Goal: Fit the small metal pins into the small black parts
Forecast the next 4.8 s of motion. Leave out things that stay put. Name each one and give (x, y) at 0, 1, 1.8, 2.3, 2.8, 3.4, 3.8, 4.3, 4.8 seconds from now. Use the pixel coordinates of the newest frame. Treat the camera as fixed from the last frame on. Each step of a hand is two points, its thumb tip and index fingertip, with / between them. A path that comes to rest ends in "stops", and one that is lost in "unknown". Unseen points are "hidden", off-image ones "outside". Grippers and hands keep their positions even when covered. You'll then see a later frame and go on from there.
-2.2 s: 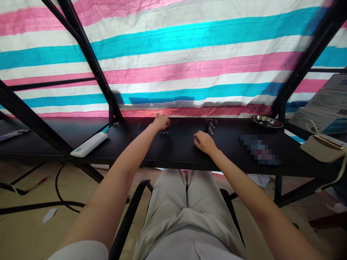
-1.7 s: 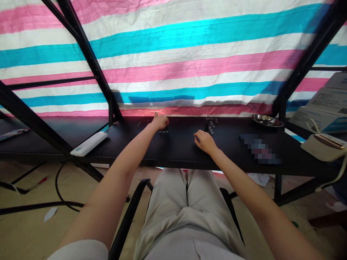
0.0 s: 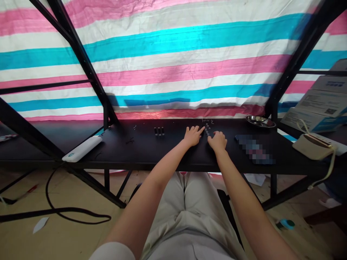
small black cylindrical part: hidden (183, 132) (185, 134) (186, 135) (189, 138) (168, 131) stops
small metal pin: hidden (206, 135) (192, 134) (192, 136) (192, 138) (168, 134) stops
left hand: (200, 136)/(205, 127) (182, 133)/(181, 132) (184, 136)/(183, 134) (185, 136)/(184, 135) (188, 139)/(187, 137) (169, 127)/(168, 128) (168, 128)/(167, 129) (168, 128)/(167, 129) (171, 129)/(168, 128)
right hand: (211, 137)/(213, 133) (206, 135)/(209, 135) (197, 138)/(198, 139) (196, 138)/(197, 139) (193, 139)/(195, 141) (192, 140)/(191, 139) stops

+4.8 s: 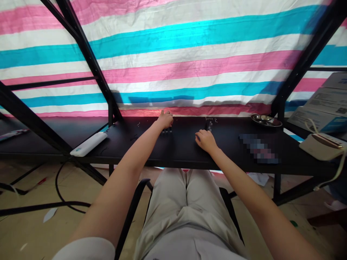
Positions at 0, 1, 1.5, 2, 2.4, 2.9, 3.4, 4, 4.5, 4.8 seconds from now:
small black cylindrical part: hidden hidden (205, 126) (191, 131) (188, 131) (189, 132) (190, 132) (189, 130) (192, 134) (192, 134)
small metal pin: hidden hidden hidden hidden hidden (209, 131) (195, 131) (195, 131) (195, 134) (190, 133)
left hand: (174, 126)/(172, 126) (203, 132)/(207, 122) (203, 129)/(204, 129) (190, 132)/(189, 131) (187, 132)/(187, 131) (189, 133)/(188, 132) (188, 132)/(188, 131) (188, 131)/(188, 131) (191, 134)/(191, 132) (191, 135)/(191, 134)
right hand: (197, 136)/(196, 136) (215, 134)/(213, 135) (214, 135)/(214, 132) (208, 133)/(212, 131) (208, 132)/(211, 132) (209, 132)/(210, 132) (200, 135)/(200, 135) (199, 135)/(199, 135) (197, 135)/(197, 136) (197, 136)/(196, 137)

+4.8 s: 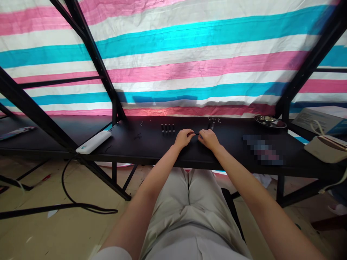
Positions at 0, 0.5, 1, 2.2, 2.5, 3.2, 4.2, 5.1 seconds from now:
small black cylindrical part: (196, 134) (196, 130) (178, 127) stops
small metal pin: (193, 133) (186, 131) (178, 130) (178, 130) (178, 130) hidden (177, 130) (177, 130)
left hand: (195, 135)/(194, 133) (194, 131)/(194, 131) (176, 124)/(180, 125) (175, 125)/(179, 126) (176, 126)/(180, 126) (192, 133)/(195, 130) (188, 134)/(192, 132) (192, 135)/(195, 131)
right hand: (200, 135)/(200, 137) (198, 134)/(199, 135) (196, 135)/(196, 135) (197, 135)/(196, 136) (197, 134)/(197, 136) (212, 133)/(214, 132) (207, 128)/(210, 128) (202, 132)/(204, 133)

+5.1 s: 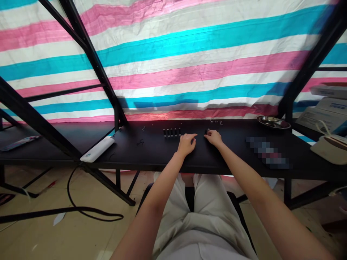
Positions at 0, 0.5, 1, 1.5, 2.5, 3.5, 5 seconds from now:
small black cylindrical part: (206, 133) (200, 136) (196, 134) (198, 135) (198, 138) (184, 133) (184, 133)
small metal pin: hidden hidden (199, 135) (201, 134) hidden (183, 135) (183, 135)
left hand: (194, 140)/(197, 135) (197, 141)/(200, 133) (192, 135)/(194, 133) (195, 136)/(196, 134) (196, 139)/(198, 138) (171, 131)/(173, 130) (196, 145)/(199, 142)
right hand: (204, 135)/(206, 136) (200, 138)/(201, 139) (199, 137)/(199, 137) (201, 135)/(201, 136) (198, 140)/(198, 139) (186, 135)/(187, 136) (204, 142)/(203, 137)

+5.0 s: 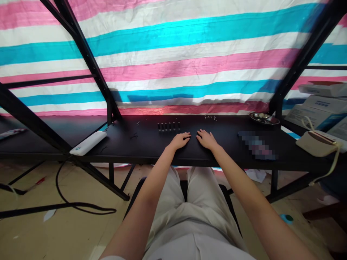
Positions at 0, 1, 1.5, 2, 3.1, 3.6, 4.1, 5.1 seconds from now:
small black cylindrical part: (179, 126) (179, 126) (179, 126) (177, 126) (187, 132) (187, 132) stops
small metal pin: (179, 129) (179, 129) (179, 129) hidden (190, 133) (190, 132) (190, 131) (203, 126)
left hand: (189, 139)/(193, 137) (179, 127)/(182, 130) (170, 125)/(174, 128) (170, 126)/(175, 128) (185, 132)/(187, 132) (184, 132)/(186, 131) (182, 131)/(183, 130) (184, 132)/(187, 133)
right hand: (197, 136)/(197, 132) (196, 137)/(194, 134) (182, 133)/(182, 129) (177, 130)/(179, 127) (191, 134)/(191, 134) (191, 133)/(192, 133) (194, 132)/(193, 132) (203, 127)/(203, 127)

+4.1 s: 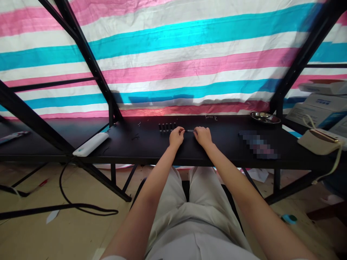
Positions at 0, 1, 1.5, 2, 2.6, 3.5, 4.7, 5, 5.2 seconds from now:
small black cylindrical part: (175, 126) (175, 126) (175, 126) (175, 126) (175, 126) hidden (190, 129) stops
small metal pin: (174, 130) (174, 130) (174, 130) (174, 130) (174, 130) hidden (194, 129) stops
small metal pin: (191, 131) (204, 126) (204, 125) (205, 125) (207, 126) hidden hidden hidden hidden
left hand: (183, 131)/(184, 131) (185, 132)/(188, 133) (185, 133)/(188, 133) (185, 133)/(187, 133) (184, 133)/(187, 133) (179, 129)/(174, 119) (188, 129)/(188, 128) stops
right hand: (195, 132)/(194, 132) (204, 127)/(204, 127) (204, 125)/(205, 125) unknown

